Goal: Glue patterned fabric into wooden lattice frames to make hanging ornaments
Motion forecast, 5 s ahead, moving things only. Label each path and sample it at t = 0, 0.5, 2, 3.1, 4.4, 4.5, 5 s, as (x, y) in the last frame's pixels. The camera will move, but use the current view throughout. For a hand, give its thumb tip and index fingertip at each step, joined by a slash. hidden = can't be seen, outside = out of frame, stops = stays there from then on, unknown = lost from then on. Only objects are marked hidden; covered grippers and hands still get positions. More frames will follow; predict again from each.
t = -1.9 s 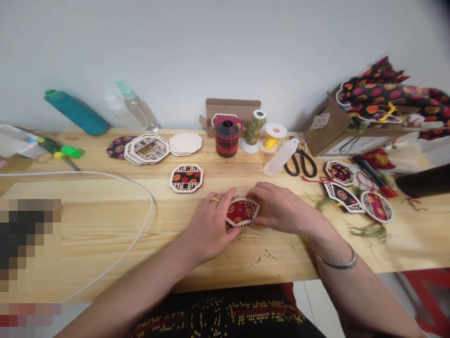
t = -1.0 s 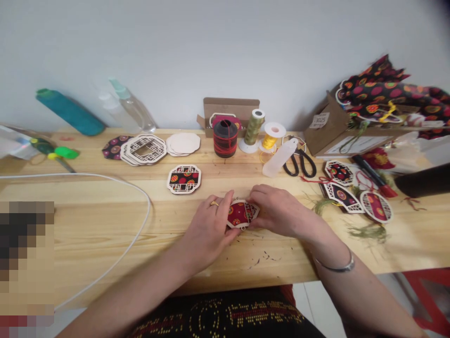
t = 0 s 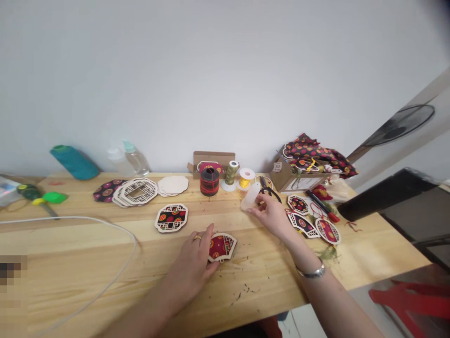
translucent white glue bottle: (251, 196) (254, 193) (258, 166) stops
yellow cord: hidden hidden (257, 182) (259, 139) (268, 209) (266, 218) (272, 172)
left hand: (213, 257)/(214, 226) (215, 255)/(215, 225) (215, 259)/(216, 227) (217, 259)/(214, 226) (221, 260)/(216, 226) (221, 259)/(217, 226) (219, 264)/(217, 230)
right hand: (250, 208)/(253, 201) (252, 196)/(254, 196) (258, 181)/(256, 181) (276, 121)/(273, 125) (274, 224)/(269, 223) (273, 226)/(269, 230) (284, 167)/(282, 163)

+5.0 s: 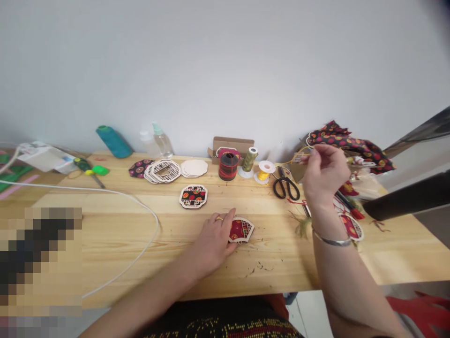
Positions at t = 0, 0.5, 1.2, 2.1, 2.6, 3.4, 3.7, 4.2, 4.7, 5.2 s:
fan-shaped wooden ornament with red fabric: (239, 230) (238, 228) (237, 227) (237, 225) (237, 226) (235, 240) (233, 241) (232, 240) (233, 240) (235, 245)
yellow cord: (295, 157) (263, 197) (259, 205) stops
left hand: (235, 240)/(234, 211) (233, 237)/(233, 208) (240, 243)/(232, 205) (236, 235)/(232, 204) (236, 235)/(234, 204) (226, 251)/(231, 215) (228, 251)/(232, 216) (222, 241)/(228, 218) (223, 243)/(226, 217) (213, 235)/(218, 226)
right hand: (308, 153)/(306, 149) (264, 200)/(260, 201) (246, 238)/(242, 207) (246, 234)/(253, 222) (245, 234)/(253, 222) (242, 250)/(237, 228) (238, 249)/(234, 228) (238, 250)/(234, 229) (239, 251)/(236, 230) (267, 230)/(263, 237)

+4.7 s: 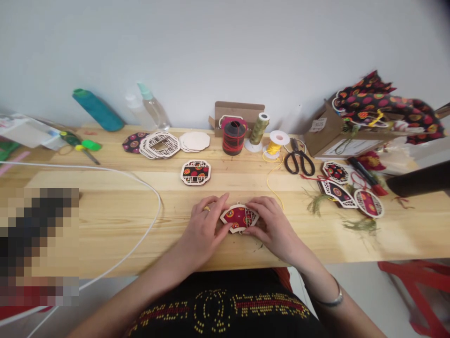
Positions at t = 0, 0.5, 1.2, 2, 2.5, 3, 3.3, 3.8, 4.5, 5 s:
fan-shaped wooden ornament with red fabric: (239, 217) (241, 222) (241, 222) (239, 210) (238, 210) stops
yellow cord: (268, 182) (268, 182) (268, 182) (268, 182) (268, 182) (268, 182) (269, 175) (319, 113) (284, 144) (291, 141)
left hand: (228, 220)/(231, 194) (217, 213)/(222, 204) (232, 237)/(228, 205) (232, 218)/(229, 192) (230, 217)/(227, 191) (224, 214)/(222, 194) (221, 212)/(222, 196) (220, 212)/(223, 197) stops
right hand: (245, 228)/(242, 207) (277, 207)/(272, 214) (255, 241)/(261, 209) (253, 218)/(248, 201) (251, 215)/(246, 203) (276, 198)/(268, 196) (272, 184)/(272, 186) (350, 69)/(339, 86) (292, 137)/(283, 138) (260, 144)/(262, 148)

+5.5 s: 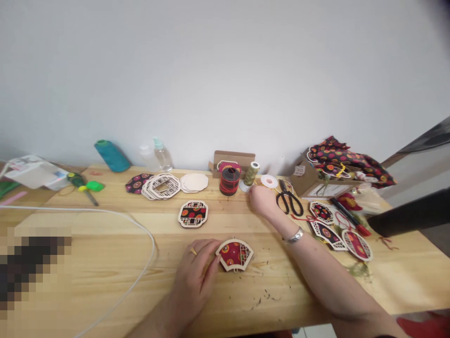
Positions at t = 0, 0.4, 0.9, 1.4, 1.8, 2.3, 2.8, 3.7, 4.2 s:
fan-shaped wooden ornament with red fabric: (234, 253) (234, 253) (234, 253) (234, 253) (234, 253) (234, 253) (234, 253) (232, 241) (227, 226)
thin olive-green thread: (250, 188) (253, 168) (267, 137) (330, 94) (290, 228) (273, 253) (281, 294) outside (242, 313)
left hand: (215, 258)/(222, 244) (215, 257)/(222, 243) (214, 257)/(222, 244) (215, 256)/(222, 244) (220, 263)/(232, 256) (264, 277)/(266, 261) outside outside (236, 316)/outside
right hand: (253, 197)/(253, 197) (248, 165)/(258, 174) (275, 117)/(280, 118) (362, 52)/(397, 33) (317, 172)/(331, 189) (283, 212)/(291, 231) (313, 256)/(317, 264) (241, 251)/(235, 222) (235, 246)/(227, 225)

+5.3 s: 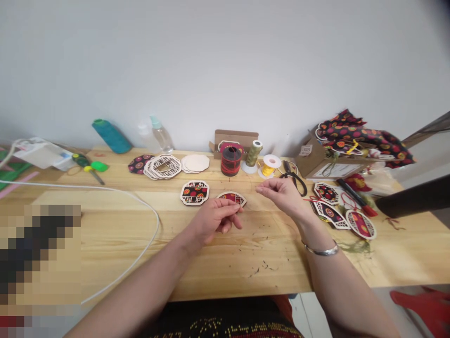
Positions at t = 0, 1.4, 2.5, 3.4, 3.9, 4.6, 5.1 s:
thin olive-green thread: (249, 197) (244, 204) (243, 194) (248, 202) (254, 201) (254, 193) (245, 206)
left hand: (242, 206)/(243, 213) (242, 204)/(241, 212) (246, 206)/(245, 211) (248, 212)/(247, 217) stops
right hand: (257, 188)/(261, 196) (252, 202)/(247, 207) (245, 184)/(242, 183) (251, 191)/(250, 195) (263, 193)/(262, 193) (267, 183)/(261, 178) (248, 202)/(234, 192)

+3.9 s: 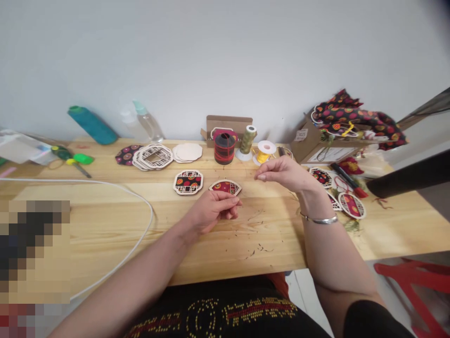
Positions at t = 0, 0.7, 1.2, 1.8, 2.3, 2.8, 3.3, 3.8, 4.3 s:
thin olive-green thread: (247, 188) (248, 180) (238, 193) (237, 196) (247, 187) (238, 204) (241, 204) (244, 210) (245, 217)
black scissors: (283, 153) (283, 153) (283, 153) (283, 153) (283, 153) (283, 153) (283, 153) (284, 164) (284, 165)
left hand: (243, 200)/(241, 205) (242, 198)/(240, 204) (242, 197)/(240, 203) (241, 200)/(240, 205) (241, 198)/(240, 203) (214, 175)/(218, 167) (249, 205)/(247, 212) (241, 198)/(240, 202) (241, 195)/(240, 198)
right hand: (257, 179)/(256, 179) (261, 169)/(255, 164) (241, 189)/(227, 178) (239, 194)/(238, 199) (256, 176)/(256, 181) (260, 231)/(261, 248) (245, 203)/(245, 212) (286, 169)/(287, 174) (295, 168)/(291, 167)

